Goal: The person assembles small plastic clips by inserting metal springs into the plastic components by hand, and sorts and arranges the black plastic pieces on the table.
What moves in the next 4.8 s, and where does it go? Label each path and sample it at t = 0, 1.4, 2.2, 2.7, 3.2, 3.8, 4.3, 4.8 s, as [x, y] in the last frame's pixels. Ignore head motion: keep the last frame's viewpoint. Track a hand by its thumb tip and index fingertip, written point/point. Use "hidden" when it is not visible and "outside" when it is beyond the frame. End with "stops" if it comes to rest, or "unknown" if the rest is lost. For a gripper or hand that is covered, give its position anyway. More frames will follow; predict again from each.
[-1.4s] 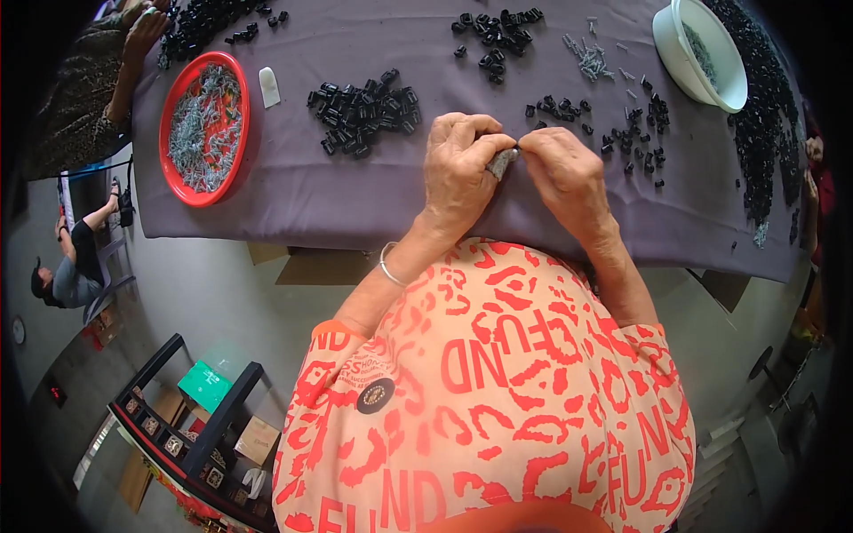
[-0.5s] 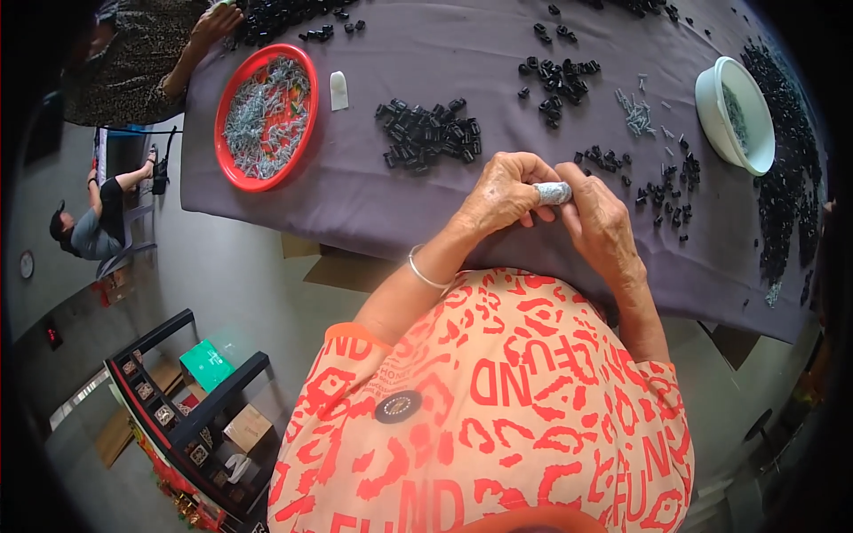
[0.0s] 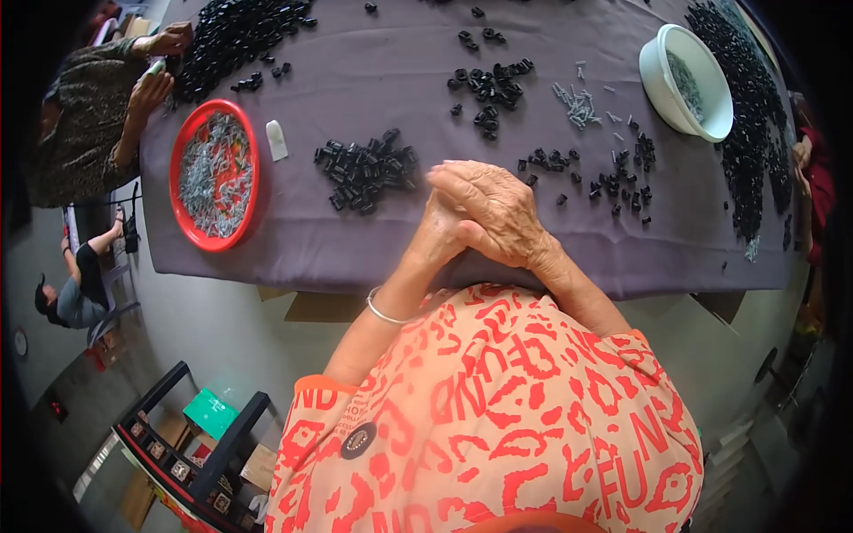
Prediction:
black plastic clip half: hidden hidden [496, 201] [498, 211] [503, 219] stops
left hand: [487, 214]/[477, 186] [518, 217]/[518, 214] [483, 208]/[490, 199] [485, 219]/[493, 208] [492, 227]/[495, 215] stops
right hand: [450, 222]/[439, 177] [539, 218]/[541, 213] [606, 151]/[610, 150] [528, 220]/[529, 213] [519, 224]/[518, 218] [522, 226]/[524, 220] [516, 227]/[515, 225] [514, 225]/[516, 220]

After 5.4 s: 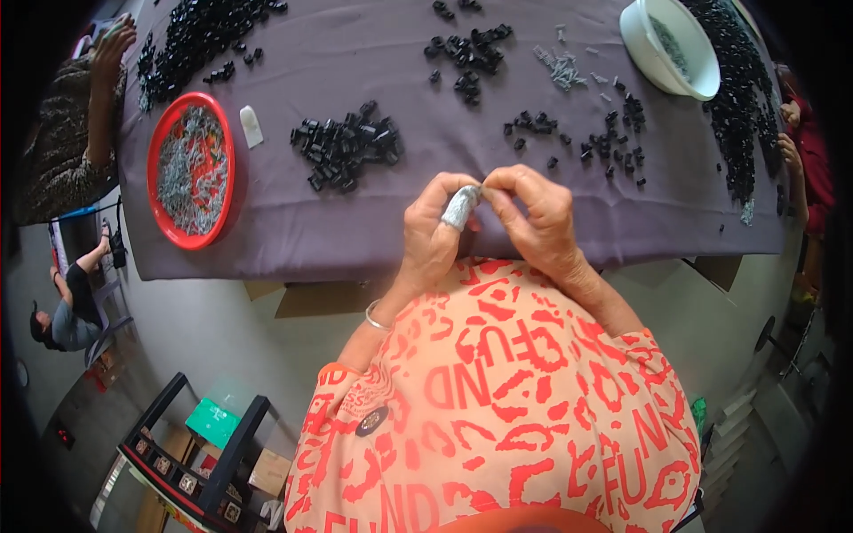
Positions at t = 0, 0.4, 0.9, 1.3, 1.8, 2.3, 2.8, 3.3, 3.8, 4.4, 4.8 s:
black plastic clip half: [478, 188] [481, 183] [484, 187] [479, 184] [477, 181] [487, 184] [496, 186] [496, 189] [493, 190] [485, 181] [486, 178]
small metal spring: [482, 188] [486, 184] [486, 187] [488, 183] [486, 180] [495, 184] [505, 184] [504, 187] [499, 189] hidden hidden
black plastic clip half: hidden hidden hidden hidden [512, 114] [534, 149] [533, 166] [518, 184] [508, 187] [491, 178] [491, 177]
right hand: [492, 191]/[494, 184] [500, 188]/[498, 174] [498, 187]/[498, 182] [500, 106]/[496, 92] [518, 122]/[516, 110] [537, 156]/[529, 132] [536, 173]/[534, 154] [523, 194]/[525, 173] [513, 197]/[514, 180] [496, 192]/[496, 176] [503, 179]/[502, 169]

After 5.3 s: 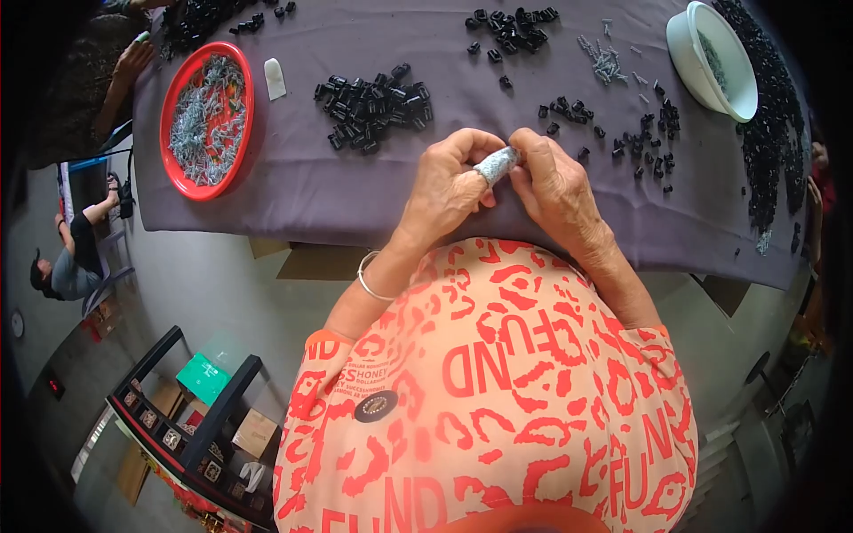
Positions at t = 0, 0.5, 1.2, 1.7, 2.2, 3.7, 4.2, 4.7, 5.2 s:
bunch of black plastic pieces: [513, 31] [513, 31] [513, 31] [513, 31] [513, 31] [513, 31] [513, 31] [513, 31] [514, 63]
left hand: [495, 157]/[499, 150] [495, 172]/[495, 157] [495, 177]/[487, 165] [496, 170]/[489, 160] [353, 87]/[354, 67] [284, 239]/[275, 226] [289, 243]/[274, 233] [398, 149]/[398, 130] [437, 87]/[445, 64]
right hand: [519, 166]/[515, 138] [475, 185]/[473, 139] [452, 194]/[441, 128] [455, 188]/[442, 128] [390, 100]/[393, 55] [299, 245]/[270, 249] [332, 212]/[313, 210] [547, 117]/[552, 86] [483, 119]/[476, 72]

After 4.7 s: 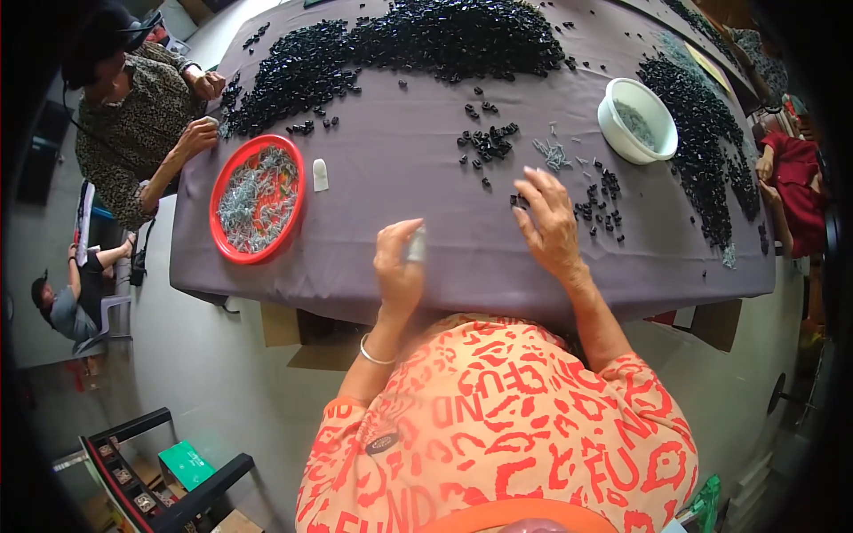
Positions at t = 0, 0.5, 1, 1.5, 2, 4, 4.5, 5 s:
bunch of black plastic pieces: [489, 143] [492, 169] [504, 200] [504, 200] [504, 200] hidden hidden hidden
handful of black plastic pieces: hidden hidden hidden hidden [476, 67] [494, 162] [483, 151] [472, 141]
left hand: [413, 239]/[414, 222] [440, 193]/[445, 175] [463, 195]/[456, 169] [471, 198]/[464, 178] [463, 203]/[460, 185] [467, 197]/[475, 182] unknown
right hand: [519, 207]/[519, 182] [473, 218]/[466, 181] [504, 176]/[503, 149] [480, 122]/[477, 95] [460, 91]/[457, 71] [510, 233]/[514, 219] [580, 195]/[583, 187] [581, 188]/[584, 185]

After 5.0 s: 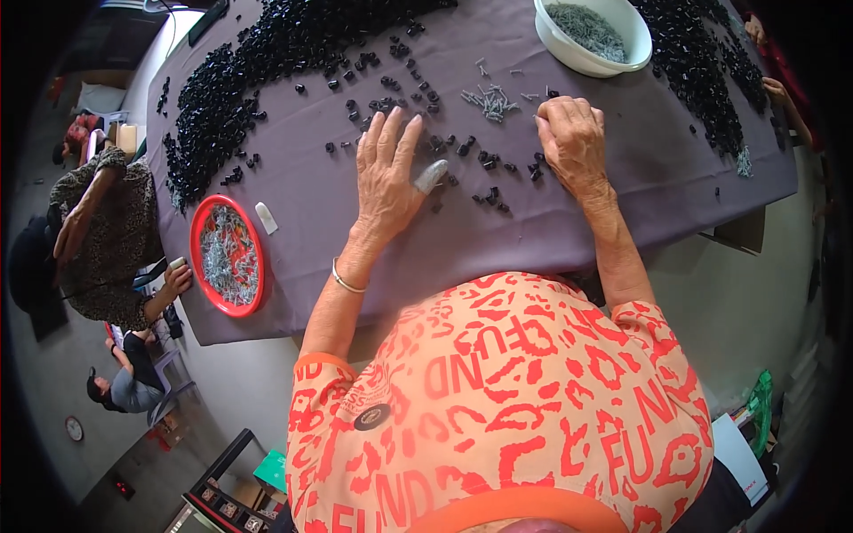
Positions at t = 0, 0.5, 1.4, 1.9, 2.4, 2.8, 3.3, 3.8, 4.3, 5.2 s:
scattered bunch of black plastic pieces: [568, 134] [568, 134] [568, 134] [569, 137] [561, 142] [565, 156] [531, 162] [392, 154] [392, 152] hidden
handful of black plastic pieces: [386, 123] [401, 141] [401, 141] [401, 141] [401, 141] [401, 141] [401, 141] [386, 123] [386, 142] [386, 142]
small metal spring: hidden [581, 146] [597, 153] [598, 153] [599, 154] [610, 154] [611, 154] [608, 151] [613, 152] [619, 153]
left hand: [440, 165]/[420, 123] [503, 199]/[495, 151] [555, 158]/[558, 122] [591, 145]/[583, 110] [580, 143]/[571, 108] [598, 168]/[598, 137] [555, 162]/[555, 150] [426, 150]/[426, 138] [556, 149]/[562, 130] [476, 157]/[478, 148]
right hand: [539, 121]/[541, 117] [584, 149]/[587, 144] [601, 159]/[604, 151] [602, 159]/[604, 153] [603, 158]/[605, 153] [614, 157]/[615, 151] [615, 157]/[617, 151] [612, 157]/[613, 151] [615, 158]/[616, 152] [620, 158]/[621, 151]

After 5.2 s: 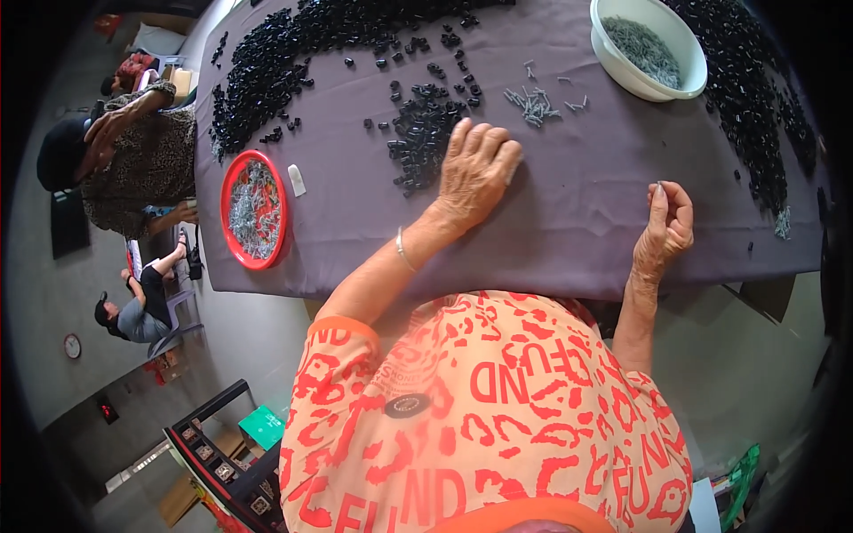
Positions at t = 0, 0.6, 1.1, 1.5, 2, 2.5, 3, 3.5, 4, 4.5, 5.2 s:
handful of black plastic pieces: [424, 129] [410, 102] [409, 115] [431, 120] [430, 128] [428, 107] [433, 110] [431, 112] [424, 117] stops
small metal spring: [658, 184] [655, 180] [652, 182] [653, 179] [654, 178] [653, 177] [650, 178] [648, 177] [646, 177] [647, 177] [523, 195]
left hand: [512, 159]/[515, 149] [447, 118]/[451, 94] [510, 167]/[489, 117] [424, 108]/[423, 78] [433, 186]/[399, 142] [475, 132]/[445, 92] [490, 182]/[464, 132] [494, 192]/[474, 137] [477, 160]/[466, 128] [483, 131]/[482, 119] [459, 195]/[472, 183]
right hand: [658, 189]/[661, 182] [657, 187]/[658, 179] [655, 187]/[656, 180] [656, 186]/[658, 179] [656, 185]/[658, 177] [654, 183]/[656, 176] [652, 183]/[654, 178] [650, 184]/[651, 177] [648, 184]/[649, 178] [648, 182]/[652, 175] [527, 200]/[526, 189]

